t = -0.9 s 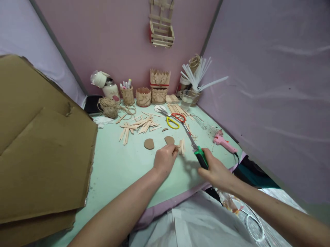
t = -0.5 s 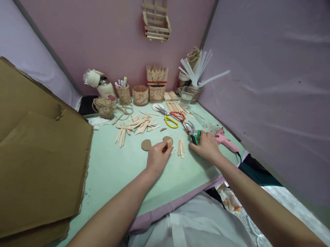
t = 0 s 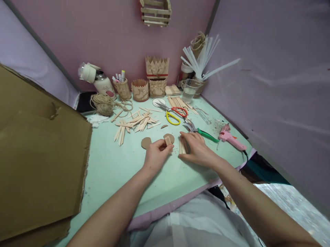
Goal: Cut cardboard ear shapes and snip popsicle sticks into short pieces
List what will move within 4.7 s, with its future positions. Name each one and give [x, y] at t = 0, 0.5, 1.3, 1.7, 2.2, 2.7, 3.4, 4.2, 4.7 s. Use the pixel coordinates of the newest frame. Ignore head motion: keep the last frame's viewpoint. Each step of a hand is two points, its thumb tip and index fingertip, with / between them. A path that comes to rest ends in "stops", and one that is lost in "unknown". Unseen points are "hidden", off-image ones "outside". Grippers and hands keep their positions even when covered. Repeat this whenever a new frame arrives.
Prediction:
green-handled pruning shears: [199, 132] [199, 132] [199, 132] [199, 132] [199, 132] [199, 132] [196, 134] [210, 146] [201, 167]
small stack of short popsicle stick pieces: [168, 141] [172, 143] [177, 148] [177, 149] [178, 149] [178, 149] [178, 149] [175, 147] [174, 146]
left hand: [173, 145]/[172, 146] [176, 147]/[175, 147] [177, 151]/[180, 153] [177, 153]/[179, 154] [178, 152]/[181, 152] [179, 153]/[181, 152] [177, 153]/[176, 158] [174, 151]/[173, 156] [174, 150]/[172, 155]
right hand: [180, 155]/[178, 134] [180, 146]/[176, 142] [181, 146]/[177, 150] [180, 150]/[177, 149] [180, 151]/[178, 151] [181, 151]/[178, 151] [187, 146]/[197, 128] [208, 155]/[202, 145] [205, 184]/[199, 162]

